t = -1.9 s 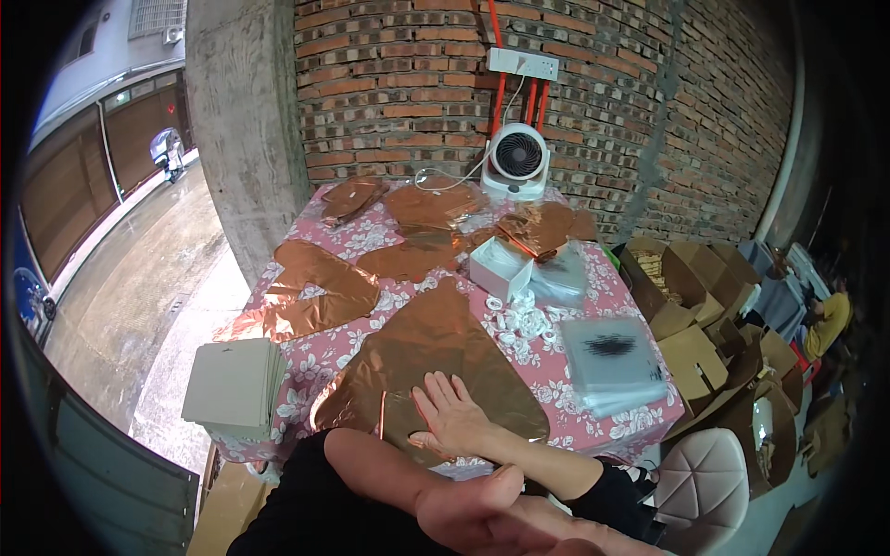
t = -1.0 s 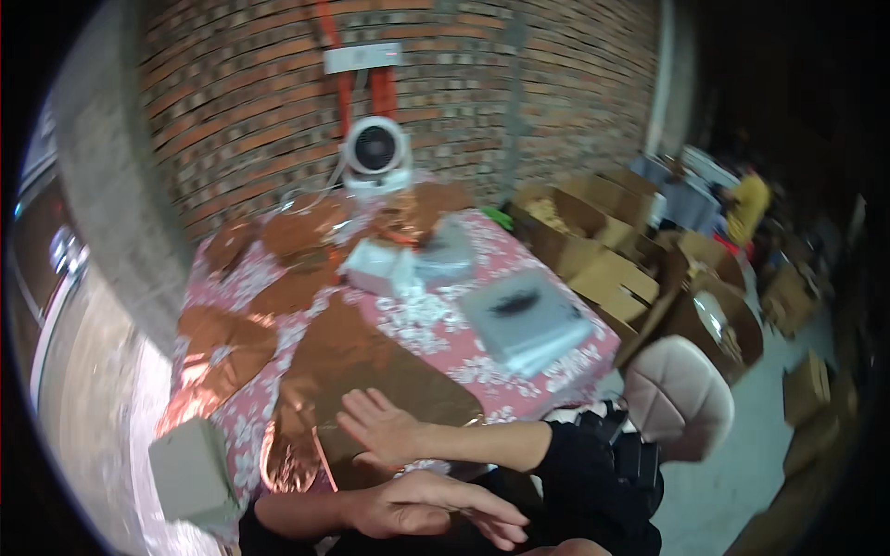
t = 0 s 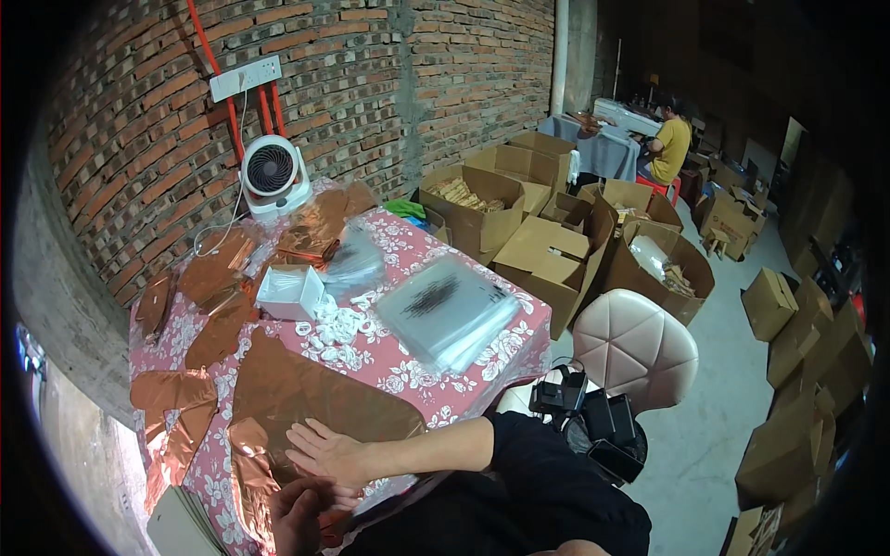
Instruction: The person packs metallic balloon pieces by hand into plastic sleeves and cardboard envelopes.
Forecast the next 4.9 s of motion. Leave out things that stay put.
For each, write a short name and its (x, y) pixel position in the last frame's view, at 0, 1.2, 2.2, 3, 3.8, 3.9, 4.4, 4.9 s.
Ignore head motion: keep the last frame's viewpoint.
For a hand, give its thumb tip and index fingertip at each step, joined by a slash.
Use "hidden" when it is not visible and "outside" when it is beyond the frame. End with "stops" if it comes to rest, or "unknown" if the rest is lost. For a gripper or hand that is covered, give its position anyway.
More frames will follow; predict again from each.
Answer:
large copper foil balloon: (303, 416) (303, 416) (303, 416) (303, 416) (303, 416) (303, 416) (303, 416) (312, 438)
left hand: (304, 492)/(322, 485) (321, 506)/(289, 474) (322, 505)/(289, 476) unknown
right hand: (319, 484)/(291, 450) (318, 496)/(290, 450) (323, 503)/(293, 455) (320, 503)/(292, 457) (320, 502)/(292, 457) (321, 500)/(294, 456) (319, 503)/(294, 463) (337, 496)/(303, 454)

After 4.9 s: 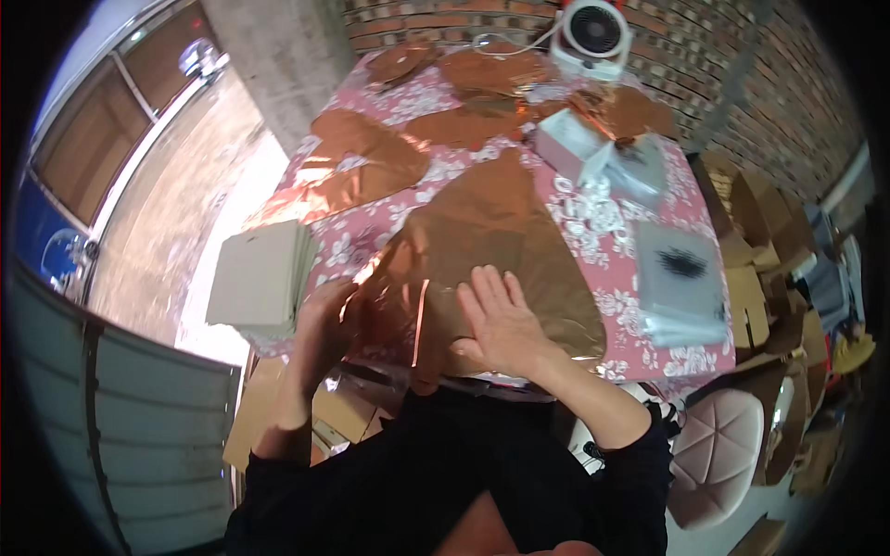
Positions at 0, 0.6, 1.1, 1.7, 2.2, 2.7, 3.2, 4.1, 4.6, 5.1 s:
large copper foil balloon: (480, 278) (470, 278) (474, 274) (469, 274) (476, 274) (472, 272) (482, 271) (500, 275) stops
left hand: (361, 303)/(364, 288) (370, 274)/(364, 267) (371, 261)/(369, 258) (372, 255)/(366, 256) (395, 258)/(404, 253) (433, 217)/(419, 227) (427, 229)/(408, 219) (424, 211)/(439, 217) (461, 257)/(462, 219) (467, 273)/(466, 216)
right hand: (458, 348)/(467, 289) (457, 344)/(468, 285) (450, 345)/(461, 286) (451, 345)/(462, 287) (450, 348)/(461, 288) (448, 347)/(456, 288) (449, 345)/(456, 289) (456, 339)/(457, 285) (452, 353)/(456, 287) (493, 335)/(488, 293)

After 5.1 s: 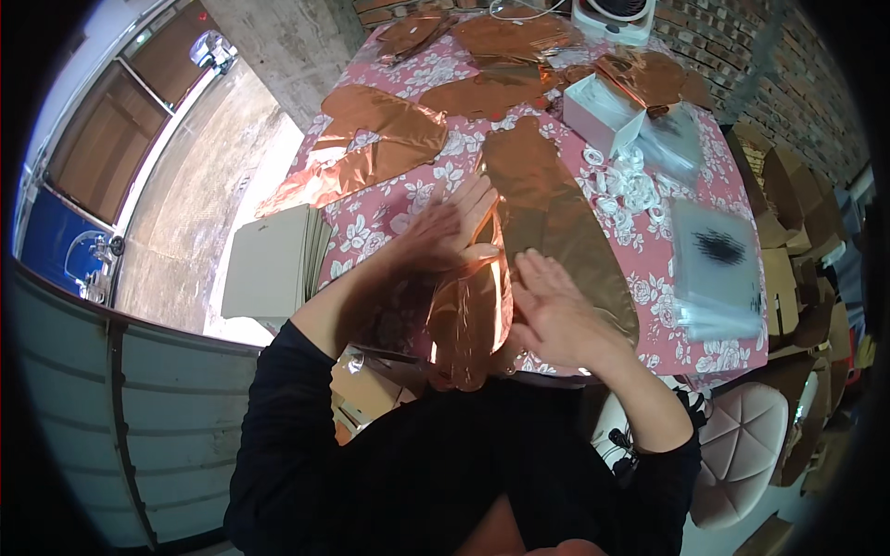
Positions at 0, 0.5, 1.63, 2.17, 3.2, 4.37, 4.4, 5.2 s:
large copper foil balloon: (526, 253) (535, 259) (525, 265) (532, 264) (498, 257) stops
left hand: (493, 255)/(491, 193) (491, 279)/(489, 194) (464, 251)/(471, 202) (481, 324)/(489, 245) (472, 303)/(486, 246) (469, 305)/(479, 237) (472, 305)/(481, 236) (472, 299)/(481, 249)
right hand: (520, 324)/(515, 278) (434, 373)/(425, 316) (626, 347)/(625, 348) (625, 336)/(645, 336) (457, 336)/(446, 302) (534, 235)/(553, 187) (533, 247)/(553, 197) (543, 290)/(553, 233)

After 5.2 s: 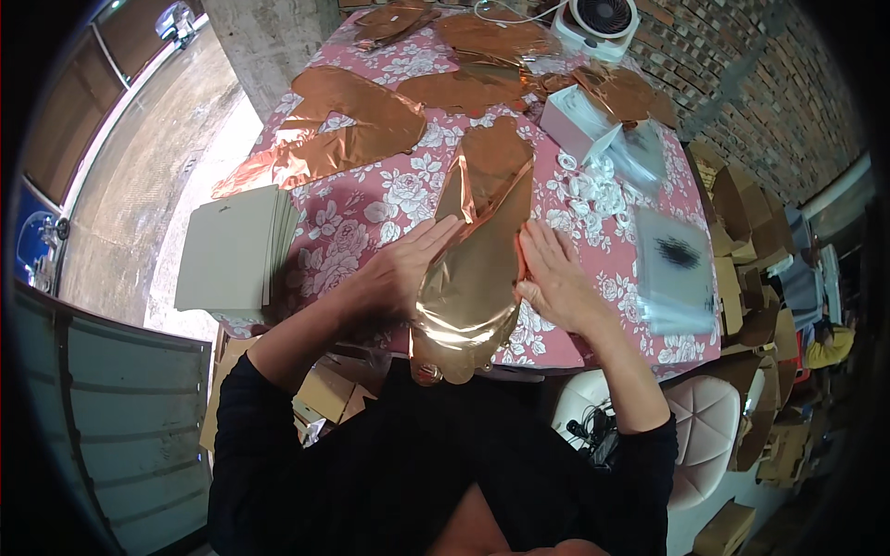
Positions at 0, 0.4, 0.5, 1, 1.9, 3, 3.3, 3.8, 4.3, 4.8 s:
large copper foil balloon: (477, 254) (475, 254) (474, 253) (470, 253) (472, 254) (478, 252) (470, 274) (463, 292) (470, 237) (465, 231)
left hand: (450, 291)/(461, 241) (449, 293)/(467, 251) (449, 292)/(464, 245) (429, 252)/(442, 195) (415, 275)/(447, 251) (438, 291)/(448, 258) (435, 309)/(441, 282) (434, 328)/(453, 303) (426, 290)/(436, 280) (437, 254)/(430, 270)
right hand: (516, 284)/(527, 229) (499, 298)/(498, 247) (500, 299)/(493, 252) (497, 304)/(488, 259) (466, 353)/(455, 316) (527, 338)/(516, 318) (534, 309)/(529, 286) (505, 328)/(495, 312) (511, 303)/(506, 292) (509, 271)/(515, 255)

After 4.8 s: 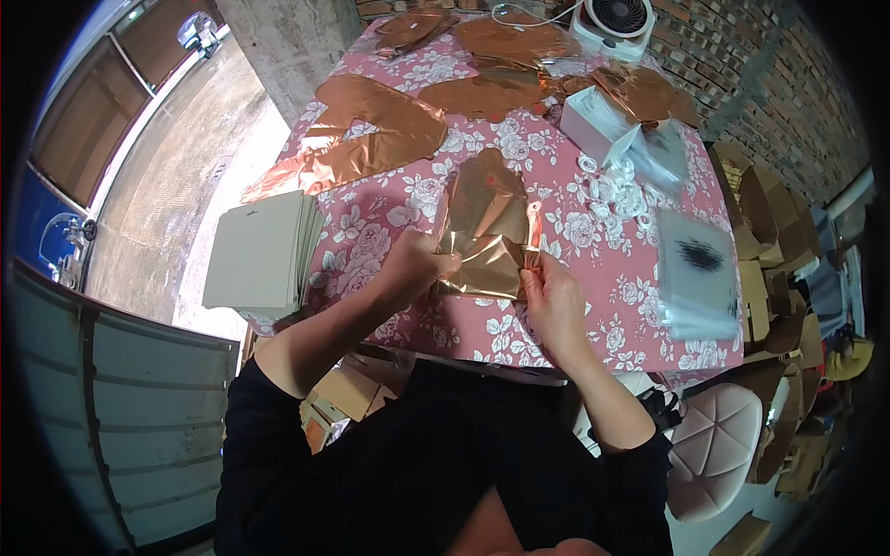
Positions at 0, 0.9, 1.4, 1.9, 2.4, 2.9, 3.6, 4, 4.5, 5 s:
large copper foil balloon: (485, 234) (486, 232) (492, 233) (504, 292) (526, 345) (512, 355) (506, 355) (496, 356) (492, 357) (501, 359)
left hand: (457, 256)/(451, 272) (488, 273)/(483, 214) (493, 277)/(489, 222) (503, 347)/(506, 288) (453, 373)/(441, 356) (464, 384)/(454, 384) (455, 373)/(452, 373) (445, 367)/(445, 373) (445, 367)/(443, 373) (452, 365)/(454, 367)
right hand: (529, 274)/(535, 258) (525, 261)/(540, 234) (553, 252)/(575, 238) (548, 382)/(530, 390) (545, 379)/(533, 380) (535, 387)/(527, 378) (524, 383)/(519, 371) (519, 380)/(510, 372) (516, 376)/(510, 378) (522, 380)/(518, 370)

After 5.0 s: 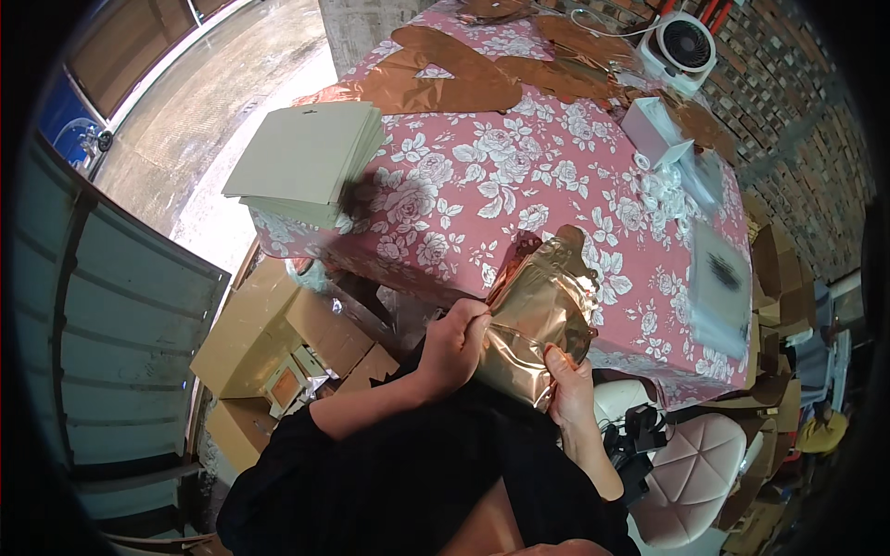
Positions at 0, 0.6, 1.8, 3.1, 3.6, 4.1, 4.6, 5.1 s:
large copper foil balloon: (535, 322) (537, 333) (529, 326) (520, 312) (534, 332) stops
left hand: (485, 317)/(486, 320) (497, 319)/(491, 341) (485, 329)/(488, 331) (475, 318)/(477, 326) (489, 328)/(490, 335) (485, 335)/(478, 335) stops
right hand: (550, 351)/(545, 341) (559, 363)/(552, 355) (557, 356)/(536, 358) (548, 368)/(555, 382) (552, 357)/(545, 361) (554, 359)/(550, 360) (553, 353)/(544, 354) (562, 348)/(551, 361)

